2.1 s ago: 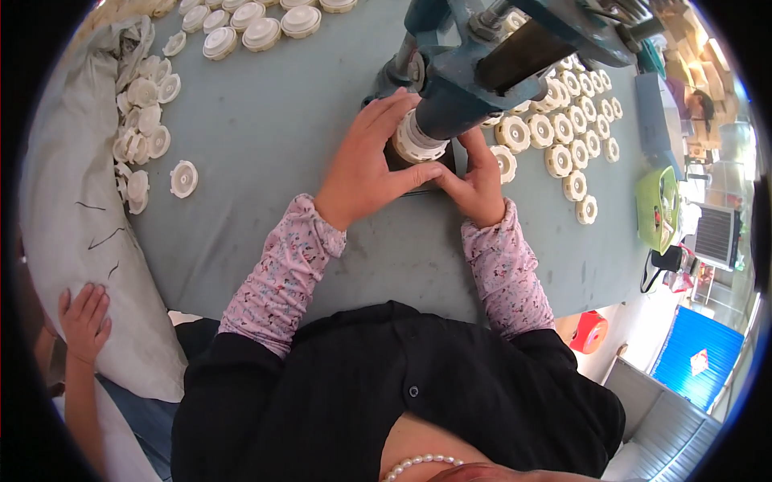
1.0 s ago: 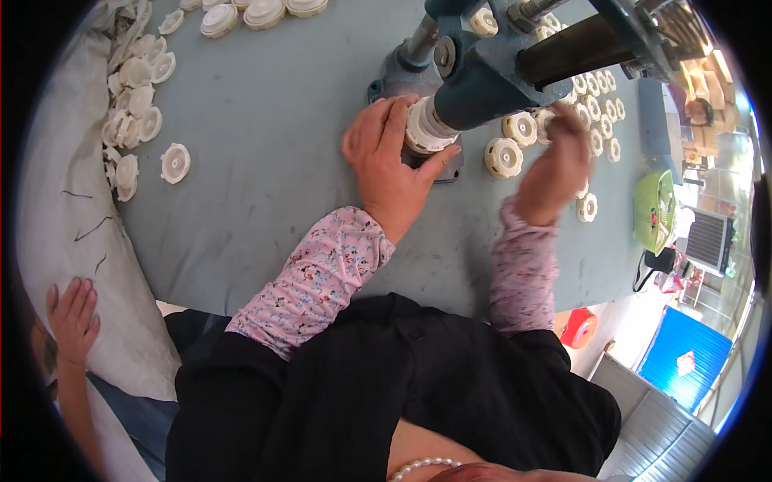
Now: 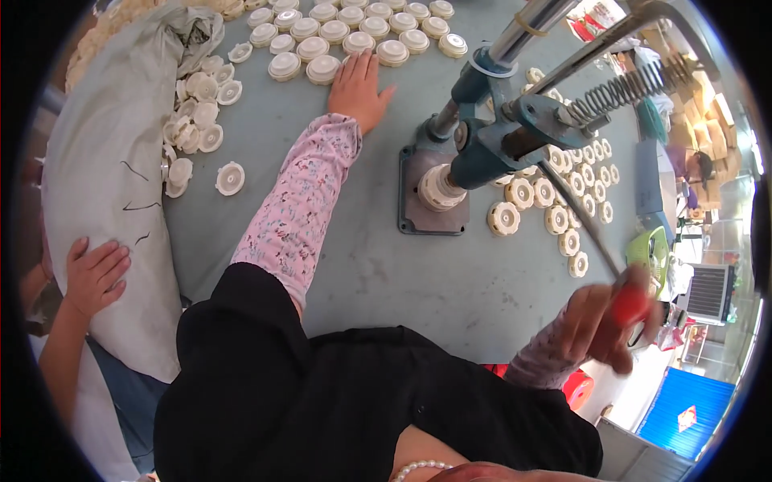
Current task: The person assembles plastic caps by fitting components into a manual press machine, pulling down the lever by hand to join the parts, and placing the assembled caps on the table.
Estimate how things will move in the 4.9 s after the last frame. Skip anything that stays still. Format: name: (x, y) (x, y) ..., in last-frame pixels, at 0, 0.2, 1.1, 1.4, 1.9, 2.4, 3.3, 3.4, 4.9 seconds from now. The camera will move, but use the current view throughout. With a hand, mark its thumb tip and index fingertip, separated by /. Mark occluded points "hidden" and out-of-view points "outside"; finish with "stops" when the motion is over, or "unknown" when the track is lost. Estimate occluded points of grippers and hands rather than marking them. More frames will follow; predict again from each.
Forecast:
press lever with red knob: (589, 229) (617, 72) (617, 72) (617, 87) (616, 114) (613, 143) (611, 65) (611, 65) hidden
white plastic cap: (356, 66) (362, 99) (444, 202) (445, 186) (446, 191) (446, 187) (508, 228) stops
white plastic cap: (322, 69) (322, 69) (322, 69) (322, 69) (322, 69) (322, 69) (372, 148) (372, 153) (447, 190)
left hand: (388, 87)/(376, 56) (389, 118)/(385, 97) (424, 215)/(446, 203) (445, 207)/(446, 157) (457, 209)/(448, 162) (453, 210)/(444, 160) (379, 160)/(372, 133) (379, 166)/(372, 140) (452, 210)/(446, 156)
right hand: (612, 353)/(621, 325) (521, 212)/(541, 177) (450, 230)/(473, 181) (446, 207)/(466, 165) (464, 213)/(465, 169) (730, 177)/(666, 154) (475, 209)/(496, 165) (448, 210)/(476, 164) (464, 215)/(467, 165)

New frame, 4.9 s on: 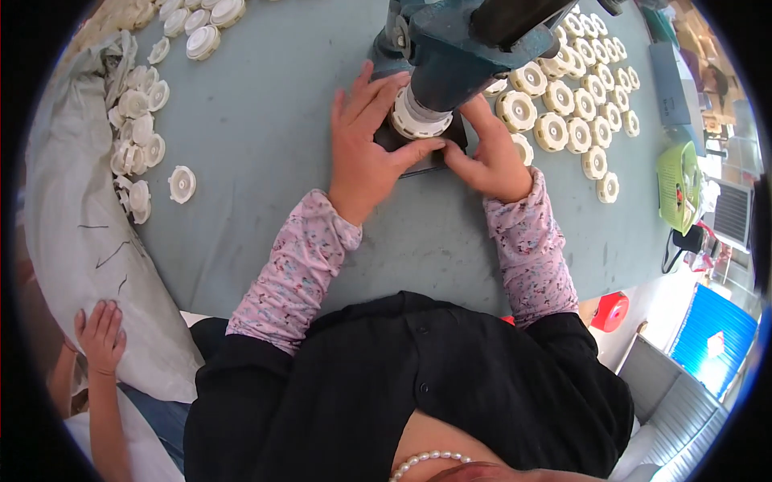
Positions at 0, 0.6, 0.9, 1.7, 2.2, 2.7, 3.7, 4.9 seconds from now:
press lever with red knob: hidden (627, 153) (512, 128) hidden hidden hidden hidden hidden
white plastic cap: (419, 119) (405, 113) (422, 117) (433, 147) hidden hidden (570, 45) hidden
white plastic cap: hidden hidden hidden hidden hidden hidden (309, 107) (426, 150)
left hand: (433, 142)/(405, 77) (429, 146)/(407, 77) (439, 169)/(389, 60) (351, 20)/outside outside outside (304, 104)/(304, 75) (421, 198)/(426, 147)
right hand: (451, 145)/(437, 81) (710, 254)/(668, 228) (450, 209)/(475, 208) (419, 179)/(433, 118) (503, 133)/(494, 121) (490, 141)/(492, 127) (513, 79)/(540, 49) (439, 187)/(441, 121)

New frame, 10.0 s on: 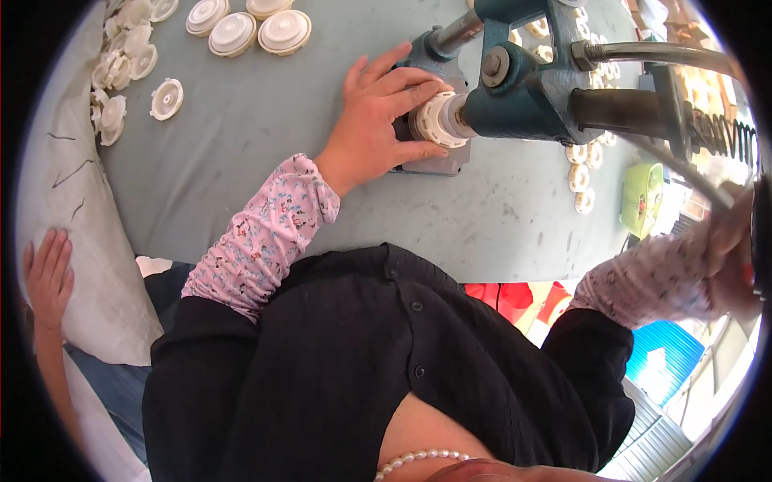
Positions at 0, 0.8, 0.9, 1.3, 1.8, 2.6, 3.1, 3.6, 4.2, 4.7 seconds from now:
press lever with red knob: (688, 175) (549, 201) (553, 204) (554, 205) (527, 173) (674, 71) (674, 71) (674, 71) (674, 122) (670, 161)
white plastic cap: (442, 120) (444, 123) (444, 123) (443, 124) (436, 119) (500, 140) (520, 139) stops
white plastic cap: (285, 31) (285, 31) (285, 31) (285, 31) (292, 26) (372, 138) (440, 115) stops
left hand: (437, 154)/(448, 93) (441, 156)/(459, 98) (438, 157)/(461, 101) (430, 156)/(457, 101) (352, 49)/(348, 7) (382, 156)/(380, 128) (449, 158)/(455, 84) (443, 148)/(438, 89) (427, 146)/(450, 91) (426, 145)/(445, 93)
right hand: (736, 355)/(725, 318) (474, 300)/(517, 300) (482, 315)/(524, 310) (479, 311)/(526, 314) (456, 234)/(482, 241) (477, 150)/(514, 117) (441, 149)/(469, 97) (458, 151)/(459, 112) (466, 149)/(468, 111) unknown

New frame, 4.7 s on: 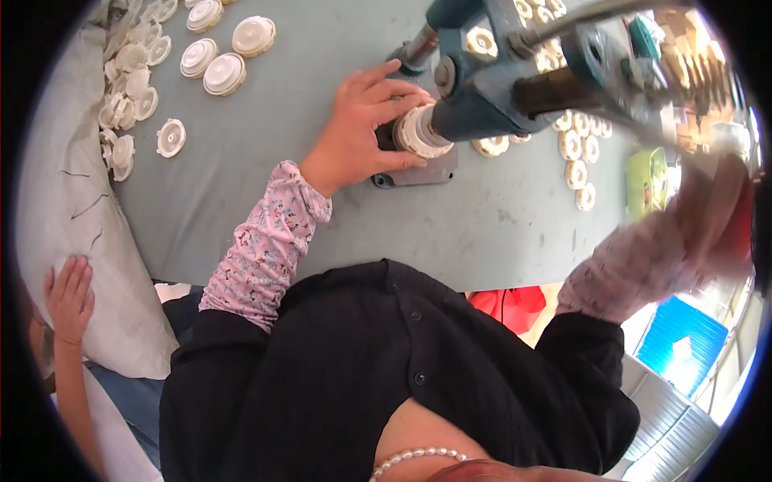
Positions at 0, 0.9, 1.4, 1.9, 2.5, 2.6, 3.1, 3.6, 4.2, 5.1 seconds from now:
press lever with red knob: (657, 142) (588, 221) (646, 22) (646, 22) hidden hidden hidden (639, 150) (618, 209) (626, 29)
white plastic cap: (422, 133) (417, 136) (461, 139) (499, 141) stops
white plastic cap: (253, 35) (256, 34) (286, 60) (393, 166) (428, 133) (421, 130) (424, 130) (424, 129) (417, 130) (443, 133)
white plastic cap: (223, 74) (223, 74) (223, 74) (223, 74) (223, 74) (223, 74) (223, 74) (223, 74) (239, 78) (294, 105)
left hand: (416, 160)/(428, 107) (268, 43)/(252, 25) (292, 58)/(277, 48) (384, 167)/(397, 133) (429, 169)/(431, 121) (443, 167)/(433, 101) (436, 156)/(430, 96) (434, 157)/(433, 99) (261, 84)/(248, 63) (300, 107)/(290, 74)

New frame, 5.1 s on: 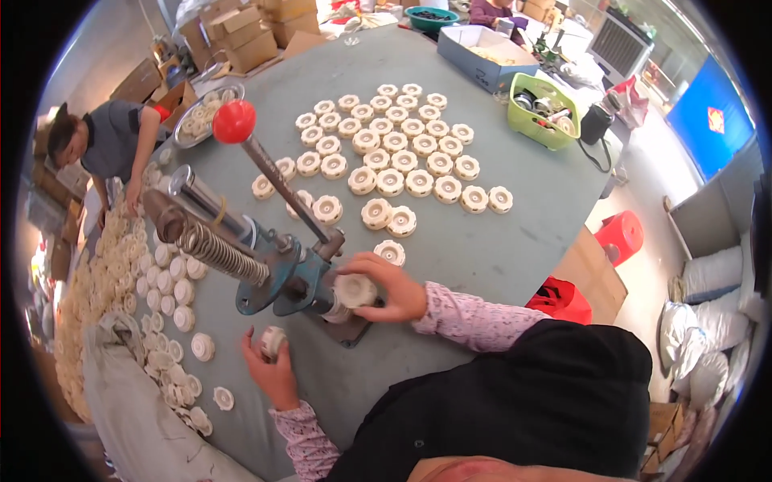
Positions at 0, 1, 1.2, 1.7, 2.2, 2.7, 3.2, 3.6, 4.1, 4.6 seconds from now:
press lever with red knob: (280, 183) (280, 183) (280, 183) (326, 114) (394, 281) (368, 295) (372, 273) (225, 208) stops
white plastic cap: (355, 290) (399, 229) (399, 229) (399, 229) hidden hidden hidden hidden hidden hidden
white plastic cap: (273, 343) (339, 307) (335, 306) (334, 304) (340, 301) (336, 299) (340, 297) (340, 297) (363, 269) (379, 242)
white plastic cap: (203, 347) (203, 347) (203, 347) (203, 347) (203, 347) (203, 347) (203, 347) (203, 347) (209, 337) (317, 337)
left hand: (279, 340)/(258, 326) (357, 315)/(326, 290) (362, 310)/(322, 289) (360, 309)/(322, 285) (349, 319)/(292, 286) (363, 310)/(326, 279) (300, 309)/(253, 291) (241, 325)/(225, 321) (206, 332)/(196, 330) (314, 339)/(299, 326)
right hand: (360, 312)/(345, 276) (356, 316)/(331, 281) (369, 280)/(351, 247) (367, 107)/(348, 95) (420, 336)/(439, 325) (422, 356)/(446, 331) (397, 323)/(417, 315) (426, 241)/(407, 202) (363, 283)/(348, 245) (375, 279)/(363, 258)

